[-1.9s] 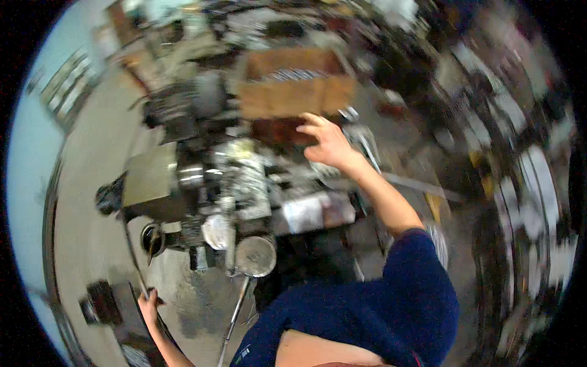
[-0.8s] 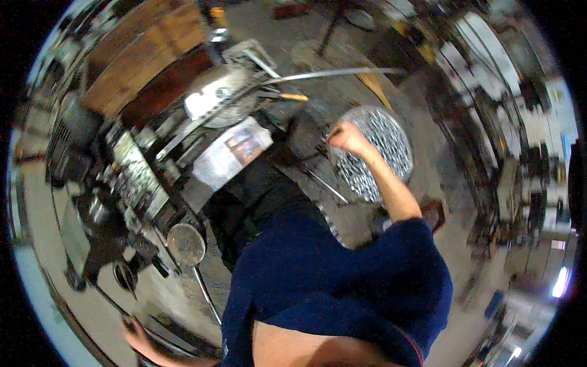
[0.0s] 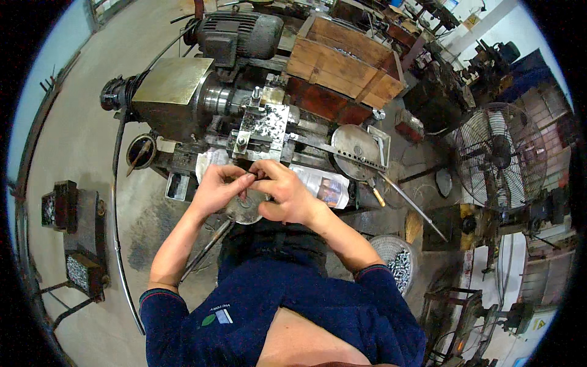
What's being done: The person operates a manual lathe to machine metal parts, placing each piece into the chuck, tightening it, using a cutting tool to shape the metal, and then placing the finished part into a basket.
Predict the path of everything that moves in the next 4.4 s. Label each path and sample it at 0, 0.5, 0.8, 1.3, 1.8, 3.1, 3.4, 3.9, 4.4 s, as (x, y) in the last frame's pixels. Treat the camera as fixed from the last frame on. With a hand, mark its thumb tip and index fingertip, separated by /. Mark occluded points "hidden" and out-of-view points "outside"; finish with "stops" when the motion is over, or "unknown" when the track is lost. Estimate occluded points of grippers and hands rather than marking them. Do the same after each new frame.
long curved metal clamping lever: (115, 206) (115, 206) (115, 206) (114, 196) (100, 188) (101, 178) stops
long steel feed lever with large disc: (415, 206) (415, 206) (415, 206) (415, 206) (415, 206) (406, 213) (376, 236) (366, 239) (411, 204)
steel tool carriage: (266, 127) (266, 127) (266, 127) (266, 127) (266, 127) (254, 130) stops
small shiny metal sleeve: (250, 175) (235, 154) (236, 105) (233, 106) (239, 106) (227, 106) stops
left hand: (252, 177)/(251, 184) (220, 158)/(225, 161) (107, 169)/(108, 160) (125, 218)/(117, 219) (98, 226)/(95, 224) (177, 219)/(174, 210) (216, 252)/(213, 247) (213, 249)/(213, 245) (204, 241)/(206, 232)
right hand: (263, 207)/(254, 188) (252, 176)/(237, 162) (244, 123)/(245, 115) (240, 121)/(240, 114) (238, 121)/(241, 115) (406, 225)/(411, 223) (371, 259)/(377, 256) (359, 259)/(365, 260) (401, 209)/(411, 204)

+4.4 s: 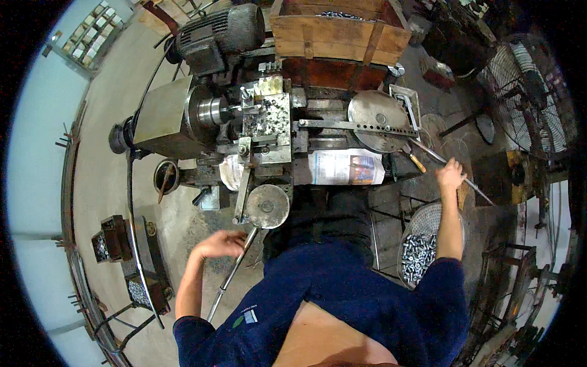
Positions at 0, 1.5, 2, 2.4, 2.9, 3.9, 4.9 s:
long curved metal clamping lever: (131, 218) (137, 222) (144, 220) (141, 199) (142, 194) (140, 251) (151, 241)
small shiny metal sleeve: (226, 111) (223, 108) (266, 57) hidden hidden hidden hidden
small shiny metal sleeve: hidden hidden hidden hidden hidden (261, 178) (228, 111)
left hand: (240, 248)/(242, 238) (140, 235)/(139, 240) (161, 234)/(160, 237) (152, 225)/(153, 228) (149, 217)/(151, 222) (270, 183)/(266, 182) (163, 254)/(156, 249)
right hand: (443, 172)/(453, 164) (233, 127)/(232, 120) (267, 80)/(272, 69) (372, 65)/(372, 45) (423, 239)/(425, 239) (285, 212)/(267, 191) (239, 124)/(240, 115)

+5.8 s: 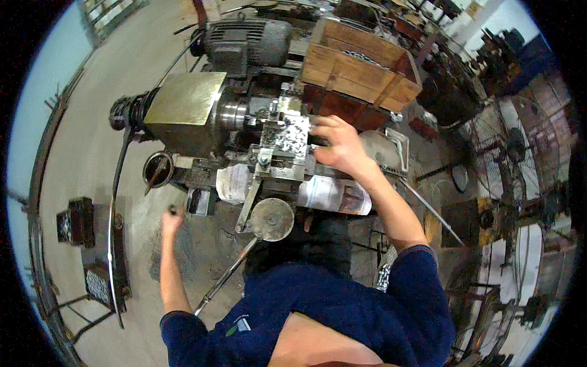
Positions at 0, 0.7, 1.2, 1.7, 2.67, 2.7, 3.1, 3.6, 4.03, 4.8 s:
long curved metal clamping lever: (112, 220) (112, 220) (112, 220) (112, 220) (112, 220) (112, 220) (112, 220) (135, 206) (131, 182) (131, 188)
long steel feed lever with large disc: (433, 209) (426, 228) (389, 248) (427, 228) (435, 213) stops
small black switch handle: (174, 210) (194, 200) (194, 200) (194, 200) (192, 197) (193, 197) hidden hidden hidden hidden
steel tool carriage: (284, 139) (272, 138) (276, 135) (273, 137) (290, 145) stops
left hand: (174, 213)/(169, 208) (207, 242)/(204, 233) (242, 263)/(239, 260) (242, 266)/(242, 258) (196, 205)/(188, 203) (196, 207)/(188, 204) (106, 209)/(101, 207) (146, 232)/(140, 237) (135, 212)/(136, 212) (139, 216)/(139, 224)
right hand: (321, 150)/(315, 133) (422, 238)/(427, 233) (379, 272)/(382, 272) (425, 237)/(431, 236) (385, 198)/(388, 181) (378, 191)/(380, 174) (259, 135)/(257, 126) (273, 116)/(276, 113) (378, 150)/(382, 127) (388, 271)/(391, 269)

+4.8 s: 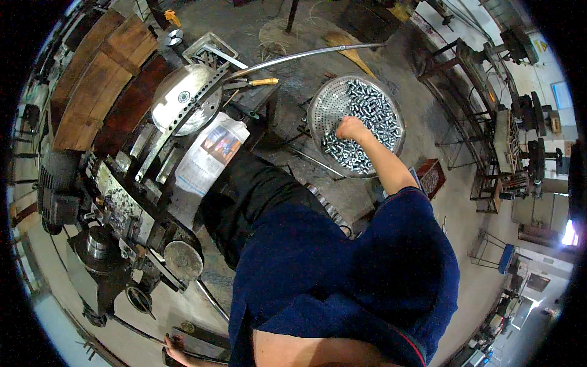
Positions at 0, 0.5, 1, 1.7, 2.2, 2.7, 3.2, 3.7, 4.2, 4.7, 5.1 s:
long curved metal clamping lever: (139, 334) (132, 327) (152, 364) (152, 364) (169, 344) (158, 353) (152, 351) stops
long steel feed lever with large disc: (307, 53) (307, 53) (307, 53) (307, 53) (307, 53) (307, 53) (307, 53) (317, 65) (299, 137) (314, 80) (312, 62)
steel tool carriage: (119, 204) (119, 204) (119, 204) (119, 204) (119, 204) (119, 204) (119, 204) (133, 183) (120, 200) (115, 208) (120, 200)
small shiny metal sleeve: hidden (319, 113) (147, 248) (101, 221) (103, 217) (101, 215) (102, 221) stops
left hand: (163, 333)/(170, 334) (157, 338)/(147, 339) (145, 254)/(154, 252) (140, 322)/(130, 318) (190, 339)/(189, 342) (175, 357)/(171, 358) (176, 285)/(169, 281) (193, 298)/(186, 292) (222, 285)/(218, 284) (223, 287)/(220, 286) (177, 287)/(171, 287)
right hand: (341, 134)/(343, 129) (318, 123)/(311, 115) (178, 261)/(156, 259) (116, 223)/(110, 218) (114, 217)/(109, 213) (113, 220)/(107, 215) (211, 117)/(194, 108) (327, 75)/(330, 64) (320, 158)/(324, 152) (331, 87)/(339, 81) (300, 103)/(297, 78)

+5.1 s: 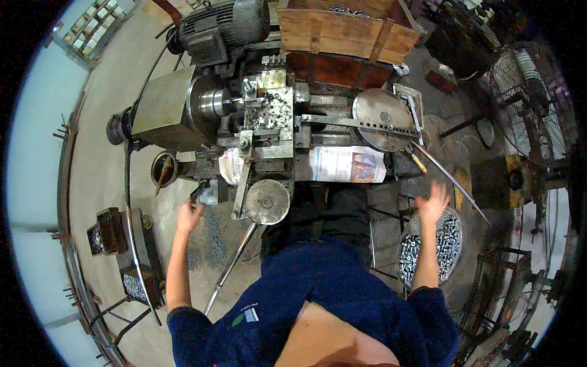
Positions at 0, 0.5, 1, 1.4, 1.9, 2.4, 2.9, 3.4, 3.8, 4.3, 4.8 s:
long curved metal clamping lever: (128, 218) (128, 218) (128, 218) (146, 219) (143, 200) (137, 194) (135, 190) (135, 192) (132, 191) (146, 233) (146, 233)
small black switch handle: (195, 195) (207, 188) (210, 192) stops
small shiny metal sleeve: (229, 102) (229, 102) (229, 102) (224, 101) outside hidden hidden hidden hidden hidden hidden
small shiny metal sleeve: hidden hidden hidden hidden hidden hidden hidden hidden (412, 230) (316, 180) (279, 171)
left hand: (205, 206)/(198, 200) (211, 192)/(205, 195) (160, 196)/(157, 192) (158, 223)/(151, 231) (158, 225)/(157, 218) (149, 220)/(152, 215) (143, 214)/(145, 211) (146, 209)/(151, 212) (147, 212)/(144, 210) (270, 173)/(269, 166) (279, 173)/(280, 174)
right hand: (421, 197)/(436, 181) (393, 211)/(395, 197) (269, 123)/(261, 107) (238, 119)/(237, 114) (318, 28)/(317, 5) (434, 217)/(437, 211) (410, 232)/(415, 231) (411, 234)/(418, 234) (416, 226)/(423, 225) (327, 215)/(317, 189) (291, 207)/(286, 188)

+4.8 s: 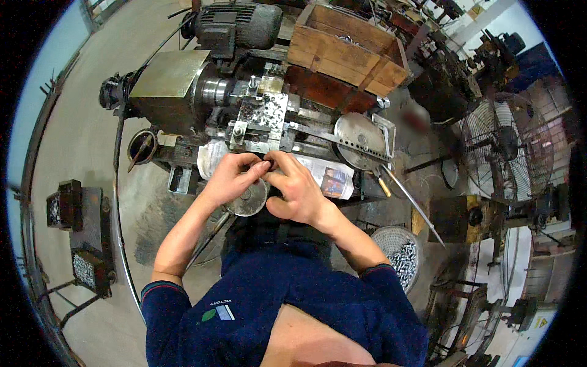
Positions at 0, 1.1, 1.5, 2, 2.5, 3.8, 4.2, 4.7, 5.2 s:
long curved metal clamping lever: (116, 204) (116, 204) (116, 204) (100, 194) (97, 187) stops
long steel feed lever with large disc: (415, 204) (415, 204) (415, 204) (415, 204) (415, 204) (367, 230) (391, 225) (419, 205) (419, 205)
steel cross-slide lever with small disc: (204, 245) (204, 245) (204, 245) (204, 245) (204, 245) (198, 245) (192, 254) (197, 253) (197, 253)
small black switch handle: (183, 179) (183, 179) (183, 179) (183, 179) (183, 179) (183, 179) (183, 179) (169, 176) (175, 177)
small shiny metal sleeve: (267, 162) (228, 115) (231, 94) stops
left hand: (267, 165)/(265, 168) (179, 148)/(184, 148) (113, 221)/(109, 212) (103, 224)/(99, 221) (125, 192)/(123, 187) (217, 239)/(215, 234) (211, 243)/(210, 234) (176, 181)/(167, 180) (177, 185)/(171, 182)
right hand: (272, 198)/(271, 179) (244, 138)/(237, 126) (237, 110)/(240, 103) (236, 111)/(240, 104) (265, 118)/(261, 101) (357, 260)/(364, 258) (391, 242)/(398, 245) (386, 220)/(400, 207) (370, 181)/(374, 166)

